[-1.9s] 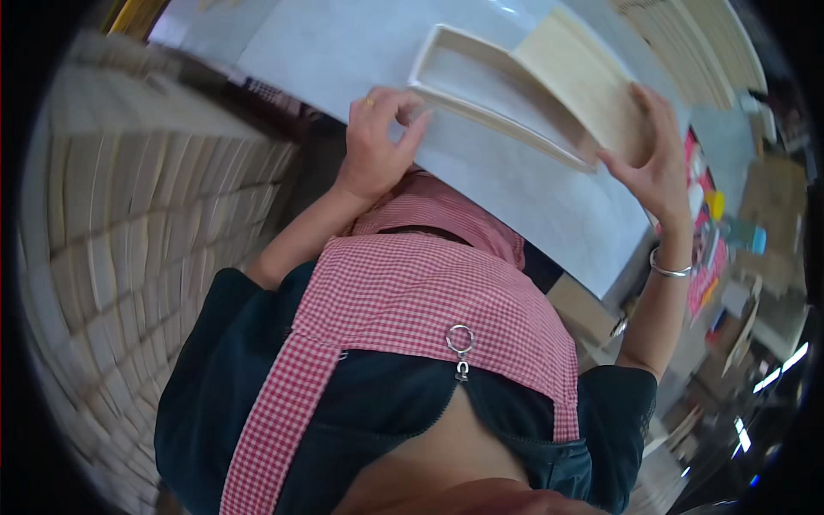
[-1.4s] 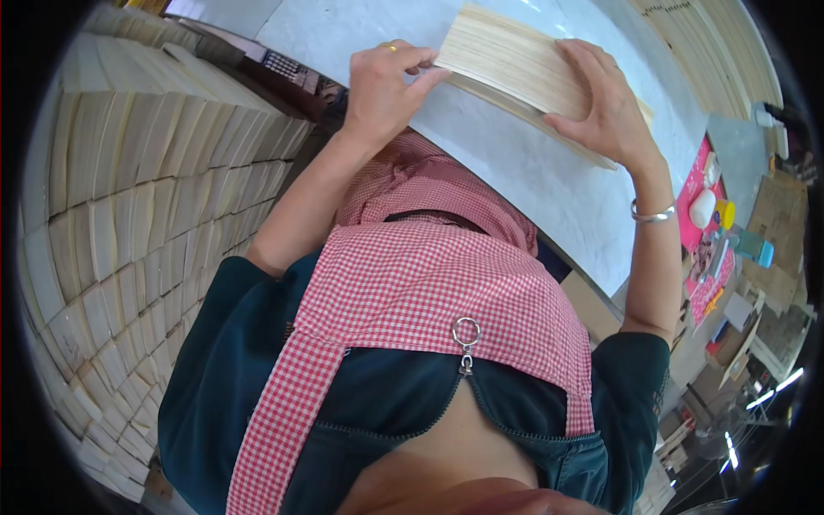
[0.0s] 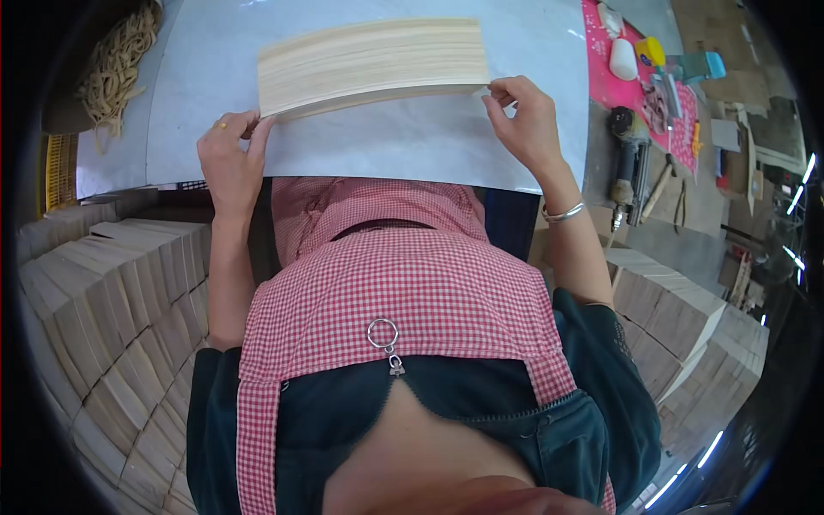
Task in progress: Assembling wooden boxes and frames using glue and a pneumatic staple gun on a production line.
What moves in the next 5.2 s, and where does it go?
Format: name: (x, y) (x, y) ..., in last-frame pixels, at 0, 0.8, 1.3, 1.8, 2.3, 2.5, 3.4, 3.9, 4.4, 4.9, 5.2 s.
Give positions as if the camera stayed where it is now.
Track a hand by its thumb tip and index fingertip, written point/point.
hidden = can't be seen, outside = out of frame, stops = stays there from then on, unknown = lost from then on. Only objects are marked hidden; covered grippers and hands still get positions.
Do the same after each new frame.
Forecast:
pneumatic staple gun: (627, 157) (627, 157) (627, 157) (627, 157) (627, 153) (637, 146) (566, 111) (564, 82) (563, 50) (553, 33) (576, 61)
left hand: (268, 123)/(260, 116) (257, 138)/(247, 132) (438, 100)/(425, 65) (442, 97)/(431, 68) (455, 85)/(440, 59) (461, 83)/(444, 59) (467, 89)/(450, 57) (465, 87)/(453, 53) (462, 85)/(452, 48) (434, 86)/(429, 48) (306, 126)/(307, 71)
right hand: (494, 100)/(495, 88) (492, 91)/(489, 86) (467, 44)/(467, 38) (473, 54)/(473, 43) (615, 163)/(633, 161) (628, 156)/(639, 162) (546, 130)/(559, 141) (544, 100)/(556, 114) (541, 64)/(560, 82) (534, 46)/(556, 69) (558, 76)/(572, 92)

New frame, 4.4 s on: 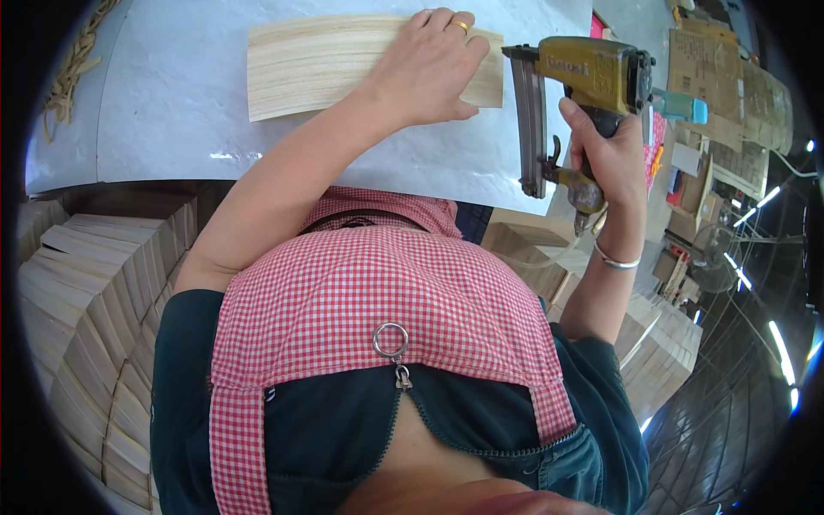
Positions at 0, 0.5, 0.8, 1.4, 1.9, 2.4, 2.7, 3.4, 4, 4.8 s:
rectangular wooden box frame: hidden hidden (386, 97) (453, 80) (408, 72) (387, 58) (381, 63) (379, 67) (387, 61) (428, 55)
thin wooden base panel: (373, 62) (369, 64) (382, 60) (451, 51) (438, 53) (433, 46) (429, 47) (424, 50) (425, 48) (452, 51)
pneumatic staple gun: (588, 100) (581, 78) (596, 117) (566, 137) (545, 142) (453, 146) (441, 147) (410, 75) (428, 3) (558, 29)
left hand: (468, 96)/(469, 57) (436, 89)/(446, 52) (291, 117)/(302, 53) (390, 83)/(384, 46) (373, 108)/(376, 27) (367, 106)/(352, 10) (369, 102)/(336, 2) (373, 100)/(335, 8) (357, 101)/(334, 12) (426, 82)/(435, 44)
right hand: (562, 106)/(571, 124) (558, 83)/(569, 108) (574, 122)/(579, 136) (546, 148)/(553, 151) (522, 154)/(533, 151) (446, 176)/(462, 143) (443, 173)/(462, 145) (440, 110)/(463, 94) (448, 41)/(481, 47) (546, 55)/(564, 75)

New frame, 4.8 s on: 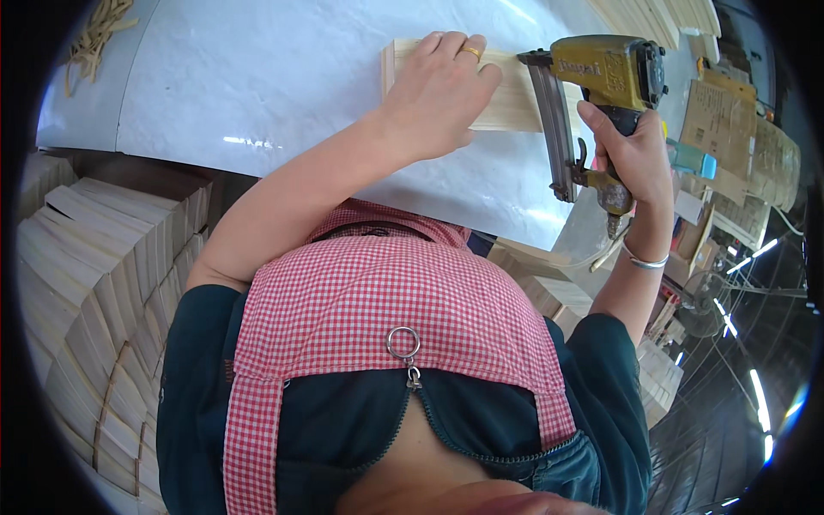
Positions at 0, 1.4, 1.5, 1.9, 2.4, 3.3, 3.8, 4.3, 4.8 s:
rectangular wooden box frame: (470, 88) (316, 7) outside hidden hidden hidden hidden hidden hidden
thin wooden base panel: (493, 88) (311, 9) (312, 4) hidden hidden hidden hidden hidden hidden
pneumatic staple gun: (603, 95) hidden hidden hidden hidden (611, 230) hidden hidden hidden
left hand: (463, 112)/(479, 78) (323, 100)/(325, 88) (335, 91)/(336, 77) unknown
right hand: (581, 109)/(593, 129) (605, 162)/(617, 157) (591, 137)/(607, 130) (466, 71)/(477, 52) (471, 80)/(483, 57) (533, 72)/(557, 55) (657, 25)/(647, 36) (684, 41)/(666, 47) (659, 88)/(640, 95)

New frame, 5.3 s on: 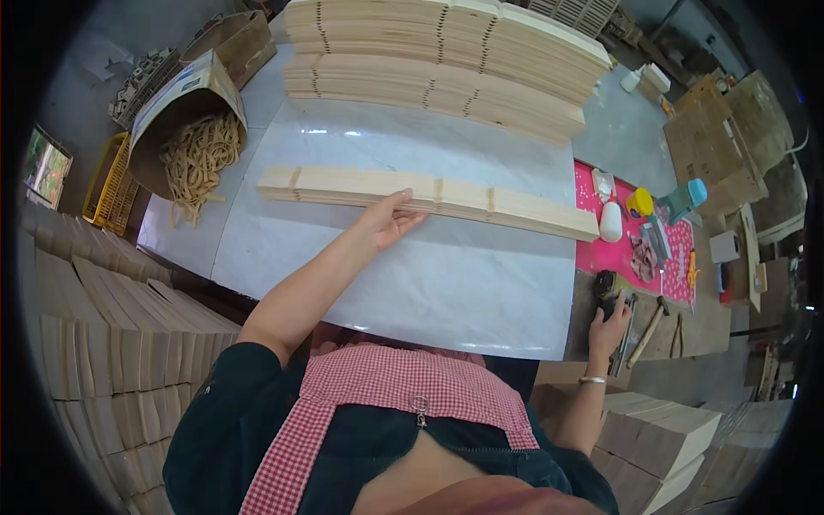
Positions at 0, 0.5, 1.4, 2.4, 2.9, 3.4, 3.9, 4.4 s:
pneumatic staple gun: (610, 306) (628, 311) stops
bunch of grooved wooden strips: (435, 197) (426, 199) (431, 190) (428, 229) (442, 238) (443, 237) (444, 235) (445, 230)
left hand: (408, 194)/(412, 200) (344, 189)/(351, 158) (318, 202)/(325, 173) (306, 275)/(302, 239) (302, 270)/(293, 236) (277, 246)/(249, 224) (265, 223)/(245, 206) (271, 209)/(257, 197)
right hand: (603, 310)/(623, 292) (554, 241)/(564, 205) (537, 240)/(538, 214) (528, 305)/(536, 276) (535, 303)/(544, 286) (581, 295)/(588, 287) (586, 283)/(591, 278) (585, 268)/(589, 263)

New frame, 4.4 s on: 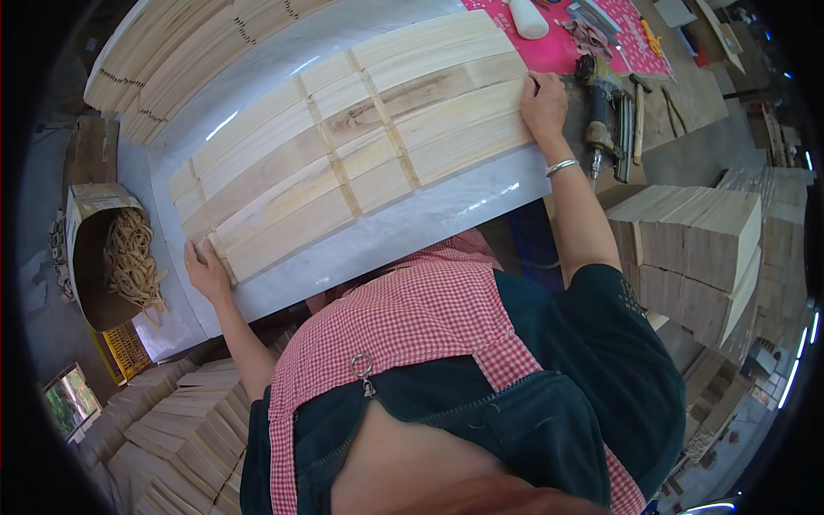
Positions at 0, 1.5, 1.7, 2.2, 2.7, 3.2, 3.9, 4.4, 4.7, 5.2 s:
white glue bottle with red nozzle: (528, 17) (528, 17) (528, 17) (528, 17) (528, 17) (526, 21) (528, 34) (530, 40) (544, 60) (566, 96)
left hand: (205, 242)/(190, 243) (188, 191)/(177, 194) (222, 175)/(194, 165) (373, 210)/(353, 154) unknown
right hand: (529, 80)/(530, 72) (495, 33)/(503, 30) (453, 26)/(466, 17) (351, 61)/(360, 51) (362, 59)/(365, 46) (519, 25)/(545, 23) (538, 25)/(544, 38) (539, 31)/(548, 45) (554, 50)/(562, 63) (577, 87)/(583, 99)

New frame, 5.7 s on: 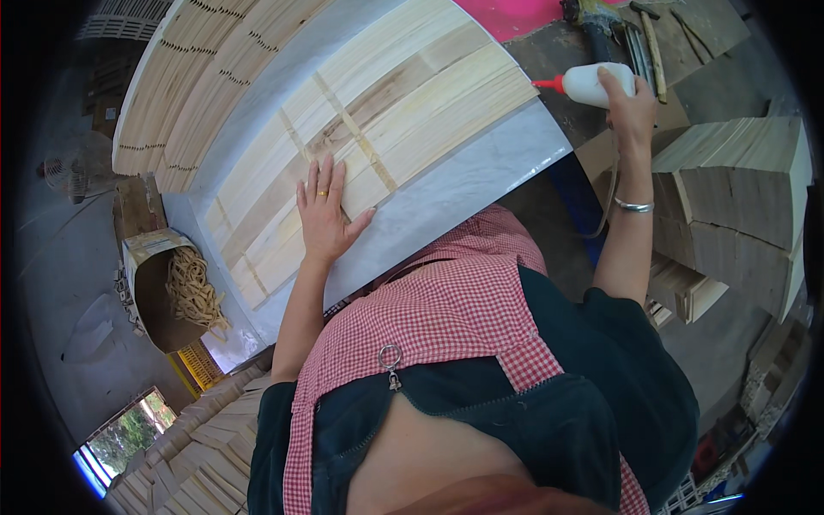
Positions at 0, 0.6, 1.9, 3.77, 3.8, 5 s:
white glue bottle with red nozzle: (595, 84) (413, 47) (453, 146) (392, 171) (375, 167) (244, 196)
right hand: (602, 70)/(614, 81) (410, 41)/(434, 33) (445, 137)/(465, 120) (368, 169)/(386, 148) (352, 169)/(369, 145) (230, 196)/(248, 175)

